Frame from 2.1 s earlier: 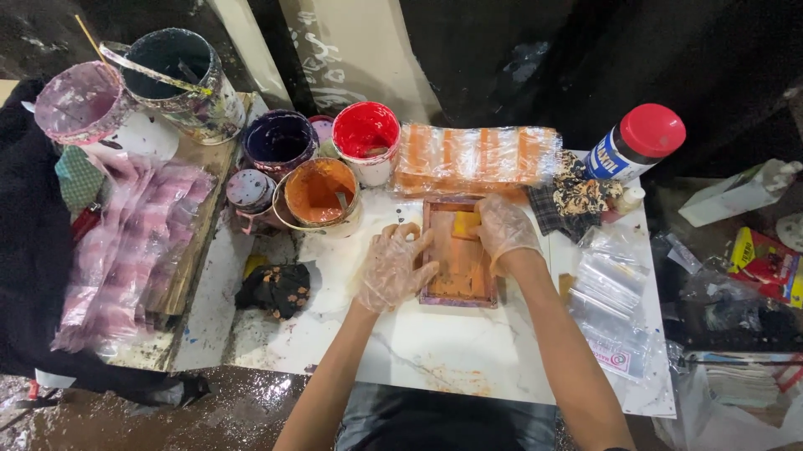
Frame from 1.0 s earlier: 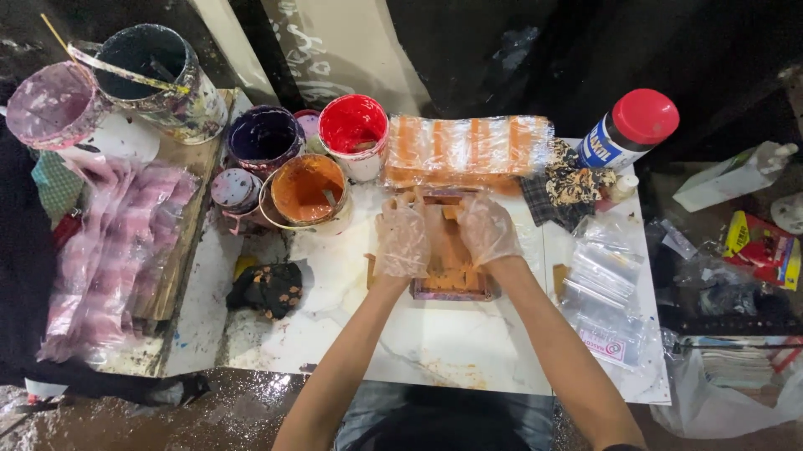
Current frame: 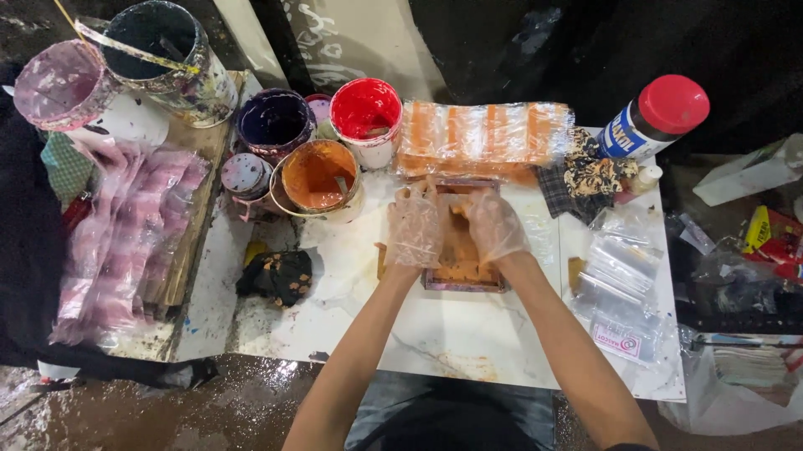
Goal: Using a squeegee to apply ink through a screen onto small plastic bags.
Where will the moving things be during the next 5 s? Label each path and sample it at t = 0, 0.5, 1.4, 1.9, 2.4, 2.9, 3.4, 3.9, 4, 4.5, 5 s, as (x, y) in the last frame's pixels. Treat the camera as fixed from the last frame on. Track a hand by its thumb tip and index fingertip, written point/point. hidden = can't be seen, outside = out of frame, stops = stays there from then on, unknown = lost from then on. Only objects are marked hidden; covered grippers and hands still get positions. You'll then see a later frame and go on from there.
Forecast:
small orange squeegee: (460, 208) (462, 265) (461, 272) (461, 214) (471, 222) (466, 252) (460, 198) (457, 273) (461, 258) (462, 238) (471, 210)
right hand: (472, 211)/(470, 218) (474, 278)/(480, 277) (477, 289)/(467, 278) (469, 224)/(467, 225) (467, 226)/(473, 221) (481, 265)/(480, 269) (473, 205)/(467, 208) (480, 291)/(478, 295) (479, 273)/(477, 268) (474, 257)/(475, 259) (465, 219)/(476, 219)

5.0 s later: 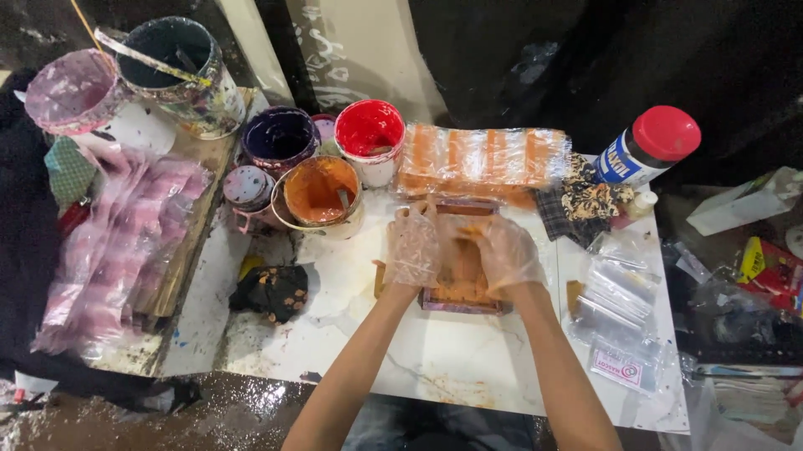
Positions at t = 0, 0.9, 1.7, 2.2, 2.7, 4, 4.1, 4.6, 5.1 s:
small orange squeegee: (470, 231) (466, 228) (461, 251) (459, 274) (461, 218) (465, 291) (465, 291) (463, 226) (464, 285)
left hand: (428, 232)/(437, 213) (430, 228)/(434, 210) (431, 227)/(434, 215) (428, 225)/(432, 200) (430, 229)/(437, 199) (426, 234)/(441, 196) stops
right hand: (464, 239)/(475, 240) (467, 235)/(476, 239) (465, 258)/(463, 257) (476, 293)/(469, 288) (468, 221)/(470, 230) (477, 303)/(469, 302) (475, 301)/(466, 296) (466, 231)/(465, 234) (470, 292)/(468, 285)

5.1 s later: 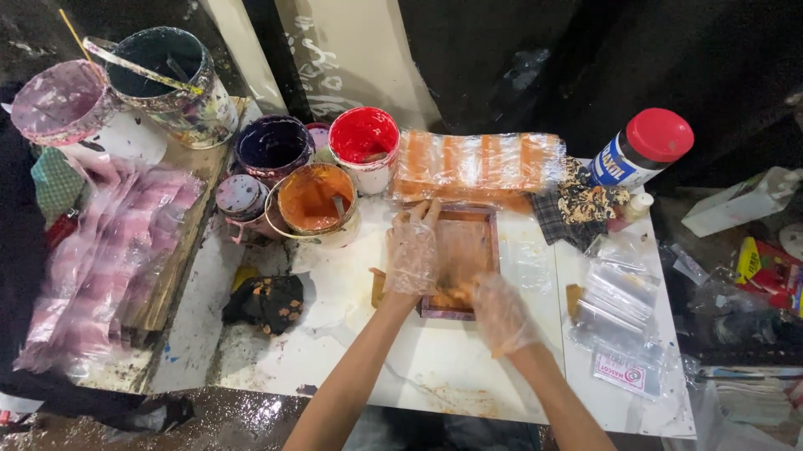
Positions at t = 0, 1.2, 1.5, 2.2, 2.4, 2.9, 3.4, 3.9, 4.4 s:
small orange squeegee: (463, 292) (456, 217) (455, 229) (462, 280) (458, 246) (457, 264) (471, 232) (474, 215) (474, 215)
left hand: (426, 240)/(441, 203) (429, 235)/(429, 193) (432, 233)/(430, 194) (423, 241)/(433, 200) (436, 232)/(433, 201) (427, 234)/(436, 208) (426, 238)/(435, 210) (424, 235)/(433, 231) (378, 244)/(381, 234)
right hand: (470, 299)/(468, 291) (468, 222)/(463, 227) (461, 236)/(449, 234) (462, 286)/(464, 291) (465, 246)/(467, 251) (465, 274)/(463, 273) (483, 238)/(473, 233) (504, 218)/(502, 208) (491, 241)/(499, 240)

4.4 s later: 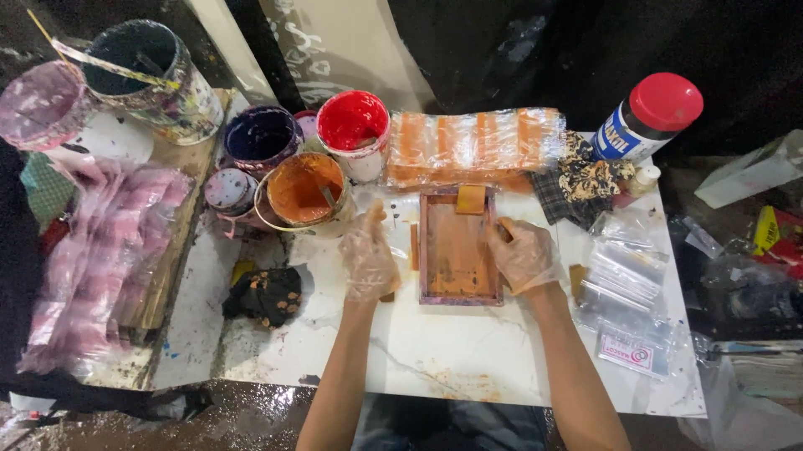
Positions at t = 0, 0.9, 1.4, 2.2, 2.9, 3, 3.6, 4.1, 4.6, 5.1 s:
small orange squeegee: (470, 199) (483, 192) (544, 180) (590, 180) (519, 189) (507, 194) (499, 196) stops
wooden printing screen frame: (459, 247) (469, 241) (523, 229) (578, 233) (507, 243) (495, 246) (487, 244) (490, 244) (489, 245) (489, 251)
left hand: (371, 234)/(374, 224) (395, 230)/(390, 211) (382, 224)/(383, 213) (371, 239)/(377, 236) (386, 239)/(382, 225) (387, 237)/(382, 224) (389, 235)/(381, 220) (389, 234)/(380, 215) (387, 232)/(380, 214) (418, 229)/(426, 216)
right hand: (487, 225)/(496, 224) (499, 229)/(500, 225) (554, 211)/(557, 216) (612, 234)/(617, 216) (534, 225)/(540, 224) (520, 227)/(527, 225) (518, 232)/(519, 228) (521, 234)/(521, 229) (521, 235)/(521, 237) (539, 225)/(537, 232)

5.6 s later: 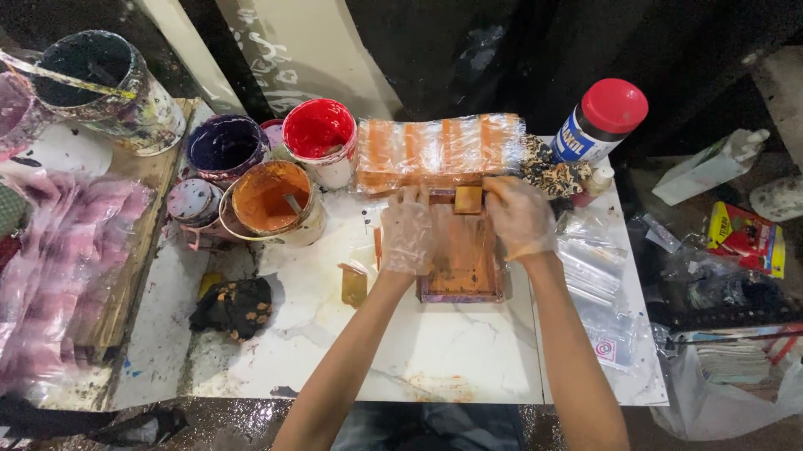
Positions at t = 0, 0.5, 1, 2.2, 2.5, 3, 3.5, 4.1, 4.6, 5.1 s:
small orange squeegee: (468, 199) (468, 203) (461, 228) (454, 259) (454, 210) (455, 274) (453, 213) (461, 258) (465, 237) (458, 241)
left hand: (420, 214)/(427, 188) (419, 215)/(427, 191) (415, 220)/(428, 187) (417, 223)/(425, 190) (418, 221)/(424, 190) (417, 227)/(423, 193) (422, 220)/(424, 190) (423, 222)/(426, 190) (422, 222)/(428, 186) (438, 227)/(429, 188)
right hand: (488, 194)/(484, 187) (474, 207)/(472, 202) (469, 235)/(471, 241) (493, 275)/(478, 271) (467, 219)/(464, 223) (481, 303)/(471, 291) (470, 225)/(468, 229) (475, 269)/(479, 273) (484, 255)/(487, 265) (476, 248)/(478, 251)

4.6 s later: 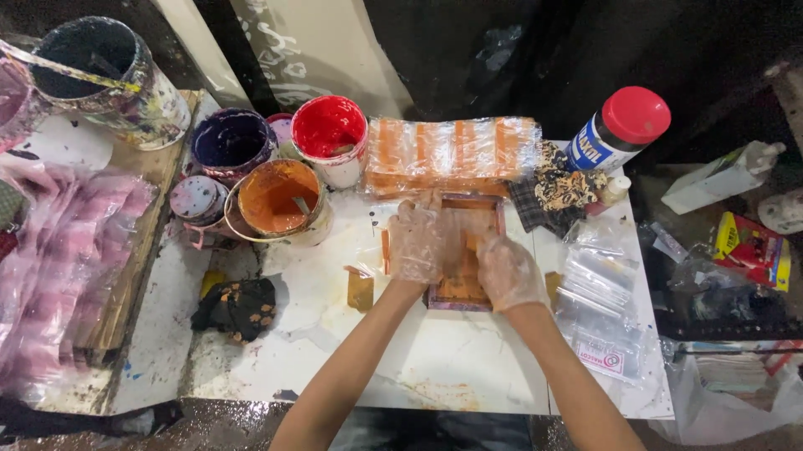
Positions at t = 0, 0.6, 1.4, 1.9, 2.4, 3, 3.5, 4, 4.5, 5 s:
small orange squeegee: (474, 242) (465, 244) (466, 281) (463, 208) (465, 286) (460, 216) (466, 266) (461, 234) (462, 227) (460, 282)
left hand: (433, 226)/(440, 190) (448, 232)/(441, 191) (441, 232)/(439, 192) (445, 227)/(441, 192) (442, 230)/(439, 192) (445, 224)/(439, 193) (440, 232)/(439, 193) (451, 250)/(440, 192) (449, 236)/(442, 188) (431, 226)/(434, 194)
right hand: (493, 261)/(495, 271) (483, 252)/(485, 254) (489, 303)/(486, 295) (475, 218)/(476, 221) (488, 308)/(484, 303) (473, 223)/(475, 219) (473, 281)/(474, 285) (479, 246)/(471, 242) (484, 242)/(480, 248) (481, 296)/(479, 293)

